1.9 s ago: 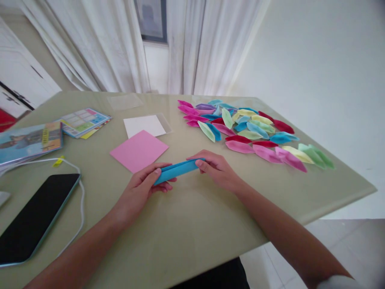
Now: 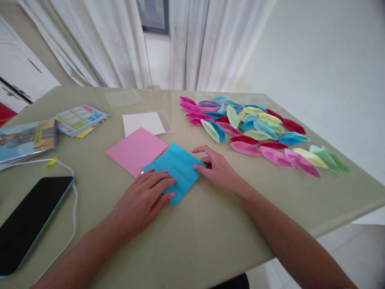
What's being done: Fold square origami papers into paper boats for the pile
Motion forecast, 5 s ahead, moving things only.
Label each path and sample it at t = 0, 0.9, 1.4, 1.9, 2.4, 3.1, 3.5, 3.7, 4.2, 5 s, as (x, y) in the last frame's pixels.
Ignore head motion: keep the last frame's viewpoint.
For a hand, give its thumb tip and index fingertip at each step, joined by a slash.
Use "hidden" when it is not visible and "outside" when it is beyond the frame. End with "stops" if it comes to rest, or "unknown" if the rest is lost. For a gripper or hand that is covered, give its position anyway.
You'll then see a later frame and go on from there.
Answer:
blue origami paper: (174, 171) (170, 173) (170, 173) (169, 173) (169, 173) (169, 173) (169, 173) (169, 172) (169, 173) (184, 179)
left hand: (171, 194)/(177, 183) (161, 202)/(184, 195) (163, 209)/(183, 206) (165, 208)/(183, 207) (162, 208)/(185, 203) (165, 208)/(184, 203) (165, 209)/(184, 204) (165, 209)/(184, 203) (166, 210)/(187, 202) (160, 195)/(169, 198)
right hand: (195, 167)/(192, 155) (190, 196)/(189, 196) (188, 201)/(187, 199) (184, 195)/(188, 191) (184, 194)/(187, 191) (184, 192)/(187, 189) (188, 189)/(195, 180) (185, 194)/(192, 183) (192, 188)/(198, 180) (192, 185)/(194, 179)

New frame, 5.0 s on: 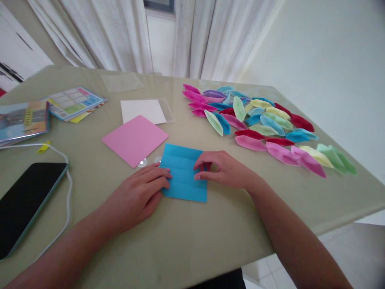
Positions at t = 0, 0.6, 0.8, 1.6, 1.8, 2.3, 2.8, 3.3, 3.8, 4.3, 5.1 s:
blue origami paper: (184, 172) (177, 159) (177, 160) (174, 160) (173, 160) (172, 160) (170, 158) (171, 158) (173, 157) (173, 156) (178, 153)
left hand: (159, 187)/(168, 190) (155, 172)/(162, 165) (157, 173)/(164, 169) (163, 185)/(178, 180) (169, 186)/(176, 177) (169, 184)/(176, 178) (161, 180)/(176, 178) (169, 190)/(180, 184) (171, 192)/(183, 184) (170, 193)/(185, 183) (167, 188)/(177, 180)
right hand: (193, 178)/(194, 172) (196, 184)/(191, 176) (196, 186)/(190, 175) (194, 182)/(193, 178) (195, 185)/(189, 176) (192, 181)/(187, 177) (193, 178)/(186, 178) (190, 178)/(188, 180) (187, 177)/(191, 175) (187, 175)/(191, 175) (193, 183)/(186, 182)

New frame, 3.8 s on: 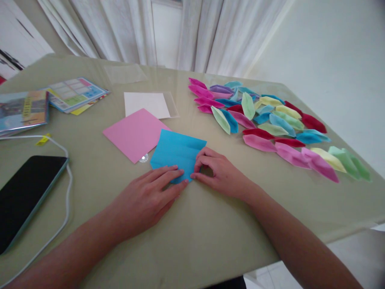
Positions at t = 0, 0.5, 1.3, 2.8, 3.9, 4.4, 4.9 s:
blue origami paper: (177, 155) (178, 153) (183, 151) (183, 159) (178, 162) stops
left hand: (175, 191)/(187, 183) (174, 193)/(189, 183) (171, 187)/(181, 179) (171, 187)/(176, 179) (177, 200)/(190, 191) (179, 202)/(193, 192) (178, 202)/(193, 193)
right hand: (192, 176)/(196, 174) (192, 175)/(196, 174) (198, 183)/(190, 181) (203, 182)/(190, 179) (195, 179)/(197, 177) (195, 179)/(197, 177) (200, 187)/(199, 187)

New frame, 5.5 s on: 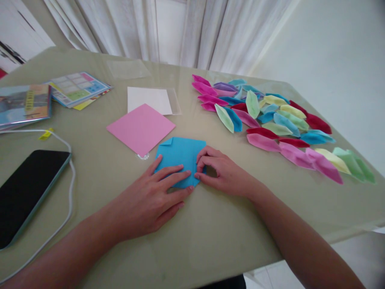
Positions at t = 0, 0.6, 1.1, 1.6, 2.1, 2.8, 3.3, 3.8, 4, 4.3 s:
blue origami paper: (180, 161) (179, 160) (180, 160) (180, 159) (181, 162) (189, 191) (192, 203) (194, 207) stops
left hand: (180, 202)/(194, 191) (180, 201)/(194, 189) (180, 201)/(197, 187) (180, 199)/(196, 188) (176, 185)/(185, 183) (185, 204)/(196, 185) (184, 202)/(193, 187) (184, 200)/(193, 184) stops
right hand: (196, 176)/(199, 174) (196, 177)/(198, 175) (196, 179)/(199, 169) (201, 173)/(204, 167) (211, 166)/(200, 158) (195, 168)/(195, 145) (198, 168)/(195, 165) (200, 175)/(196, 176) (201, 177)/(197, 177) (200, 178)/(199, 179)

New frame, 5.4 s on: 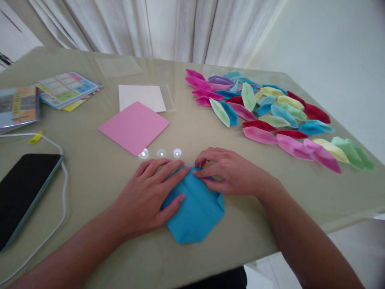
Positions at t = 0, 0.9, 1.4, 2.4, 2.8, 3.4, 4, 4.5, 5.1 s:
blue origami paper: (193, 204) (192, 204) (190, 201) (199, 180) (195, 182) (192, 189) (188, 170) stops
left hand: (181, 195)/(190, 169) (179, 194)/(190, 170) (165, 176)/(180, 175) (174, 173)/(173, 174) (167, 177)/(166, 178) (180, 188)/(174, 181) (172, 166)/(169, 176) (183, 178)/(179, 182) (192, 193)/(188, 193)
right hand: (204, 180)/(196, 181) (207, 176)/(208, 180) (193, 172)/(196, 166) (193, 154)/(184, 155) (206, 167)/(209, 165) (206, 185)/(202, 176) (202, 168)/(206, 165) (202, 162)/(204, 159) (192, 194)/(187, 197)

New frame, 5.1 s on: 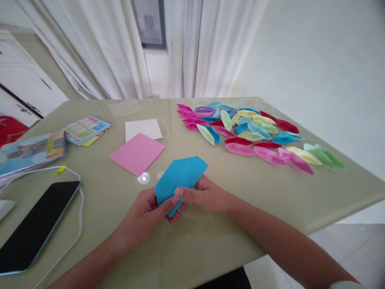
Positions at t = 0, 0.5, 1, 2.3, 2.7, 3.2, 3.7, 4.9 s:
blue origami paper: (179, 181) (179, 187) (176, 184) (182, 165) (181, 167) (180, 175) (179, 179) (184, 181)
left hand: (183, 200)/(182, 203) (181, 196)/(183, 210) (178, 195)/(174, 213) (160, 173)/(161, 164) (159, 173)/(160, 172) (166, 179)/(165, 174) (169, 184)/(174, 181) (171, 197)/(173, 197)
right hand: (178, 194)/(178, 202) (193, 158)/(199, 180) (191, 159)/(196, 181) (187, 165)/(190, 149) (187, 168)/(188, 151) (185, 172)/(187, 154) (178, 200)/(175, 193) (180, 192)/(181, 194)

